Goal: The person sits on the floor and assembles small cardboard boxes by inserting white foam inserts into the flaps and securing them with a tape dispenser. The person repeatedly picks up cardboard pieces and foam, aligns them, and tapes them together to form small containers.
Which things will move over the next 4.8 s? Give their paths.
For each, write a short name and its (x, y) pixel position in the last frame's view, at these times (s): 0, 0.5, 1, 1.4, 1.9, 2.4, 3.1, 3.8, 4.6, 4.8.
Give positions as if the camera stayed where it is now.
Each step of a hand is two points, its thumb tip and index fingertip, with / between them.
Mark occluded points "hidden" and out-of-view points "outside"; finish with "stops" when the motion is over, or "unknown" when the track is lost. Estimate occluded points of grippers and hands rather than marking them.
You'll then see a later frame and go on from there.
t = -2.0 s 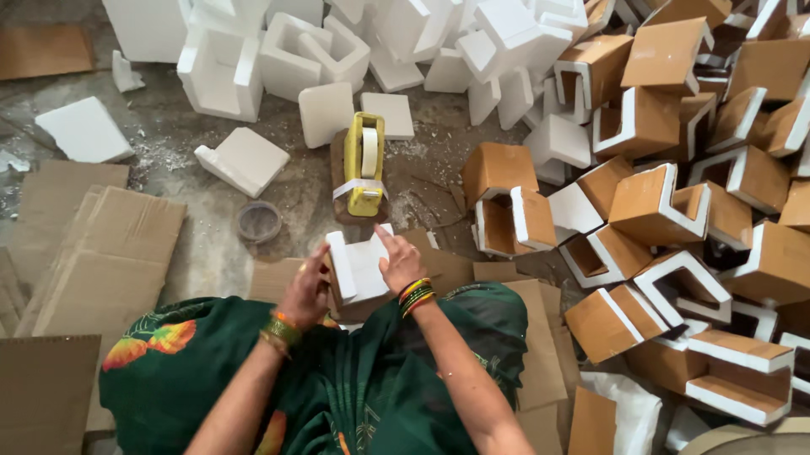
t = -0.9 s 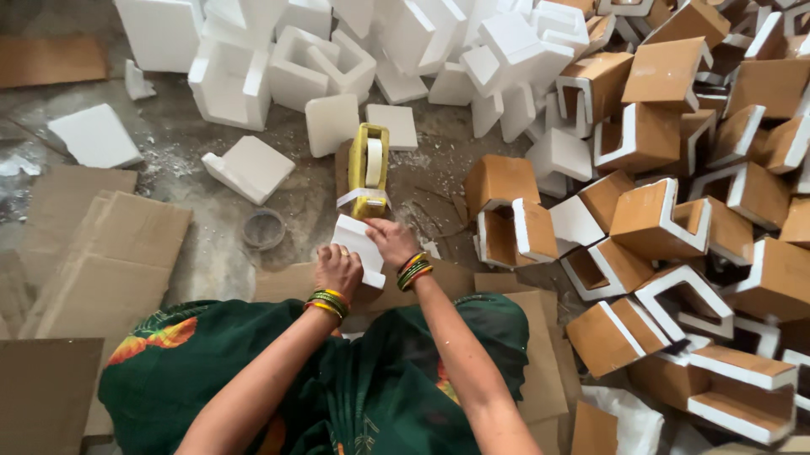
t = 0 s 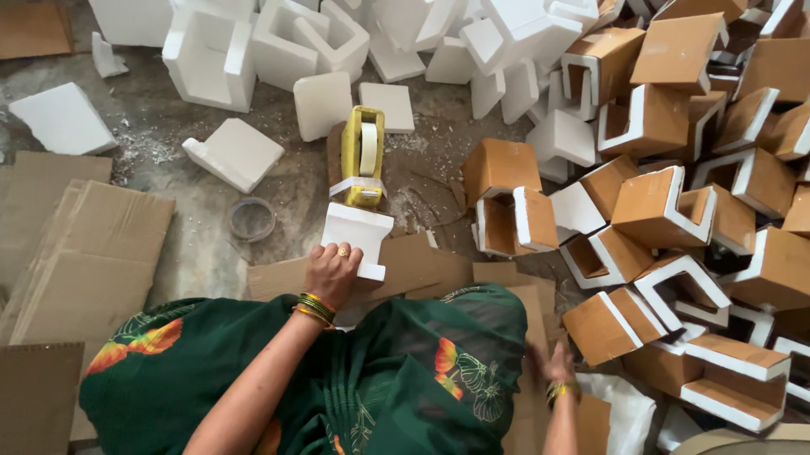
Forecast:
white U-shaped foam insert with cardboard backing: (356, 243) (369, 253) (352, 252) (333, 237) (333, 237) (333, 237) (333, 237) (333, 237) (354, 230) (352, 220)
orange-brown rectangular cardboard sheet: (532, 351) (572, 318) (437, 263) (364, 240) (356, 229) (353, 236) (356, 228) (355, 235) (351, 241) (350, 239)
left hand: (358, 264)/(353, 259) (352, 276)/(358, 259) (350, 264)/(348, 237) (343, 246)/(338, 228) (331, 224)/(332, 222) (324, 227)/(323, 225) (329, 227)/(331, 226) (342, 238)/(342, 234) (333, 240)/(329, 236) (331, 238)/(326, 234)
right hand: (527, 334)/(560, 328) (591, 322)/(599, 314) (480, 280)/(477, 281) (392, 260)/(385, 256) (354, 253)/(350, 239) (359, 235)/(357, 241) (378, 238)/(372, 246) (359, 242)/(362, 228) (357, 237)/(364, 234) (358, 240)/(371, 242)

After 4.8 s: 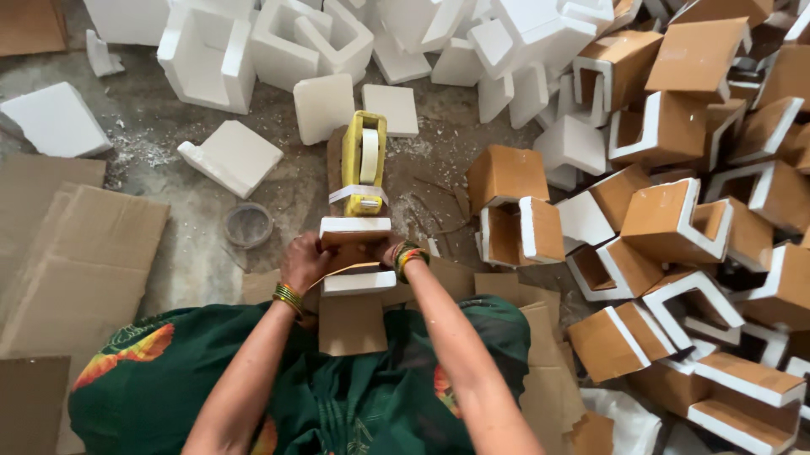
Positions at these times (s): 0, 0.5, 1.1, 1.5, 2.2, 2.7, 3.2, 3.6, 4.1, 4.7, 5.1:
white U-shaped foam insert with cardboard backing: (356, 258) (380, 247) (352, 263) (350, 270) (398, 303) (426, 334) (409, 382) (400, 384) (390, 359) (367, 299) (380, 302)
orange-brown rectangular cardboard sheet: (353, 253) (352, 249) (357, 253) (358, 249) (356, 261) (358, 264) (358, 273) (354, 273) (361, 269) (362, 270) (378, 272)
strip of clear tape: hidden hidden hidden hidden hidden hidden (370, 180) (363, 265) (370, 255) (371, 242) hidden
left hand: (334, 249)/(329, 245) (339, 247)/(325, 244) (340, 246)/(322, 233) (342, 248)/(328, 210) (341, 231)/(341, 217) (355, 243)/(361, 225) (349, 250)/(358, 235) (351, 255)/(354, 233) (359, 258)/(350, 229) (360, 263)/(350, 234) (374, 258)/(366, 233)
right hand: (362, 250)/(375, 252) (329, 293)/(339, 251) (353, 306)/(364, 287) (336, 287)/(342, 263) (375, 242)/(384, 222) (375, 241)/(381, 224) (373, 199)/(374, 197) (368, 274)/(366, 269) (388, 260)/(389, 254) (372, 252)/(373, 249) (392, 259)/(390, 234)

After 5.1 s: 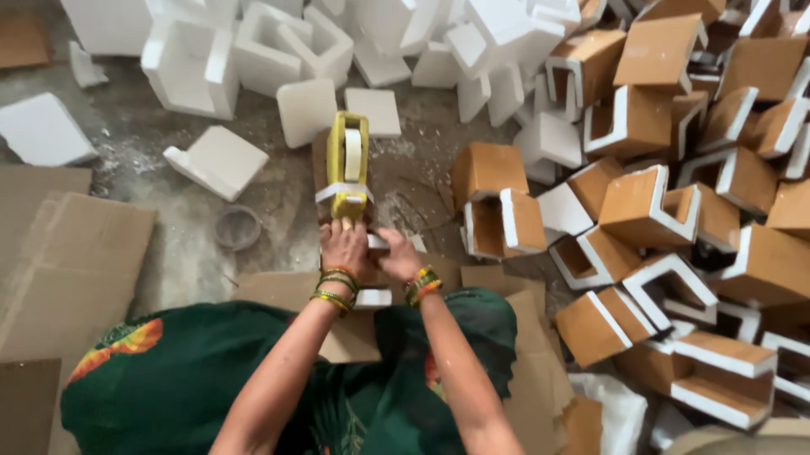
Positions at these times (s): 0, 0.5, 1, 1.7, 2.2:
orange-brown rectangular cardboard sheet: (367, 269) (356, 272) (345, 278) (346, 274) (353, 273)
strip of clear tape: hidden hidden (348, 230) (347, 247) (343, 235)
left hand: (363, 256)/(355, 231) (336, 254)/(341, 235) (335, 252)/(337, 233) (340, 259)/(336, 234) (341, 255)/(334, 226)
right hand: (382, 257)/(378, 232) (382, 231)/(377, 206) (349, 258)/(348, 255) (354, 265)/(361, 262) (344, 233)/(363, 223)

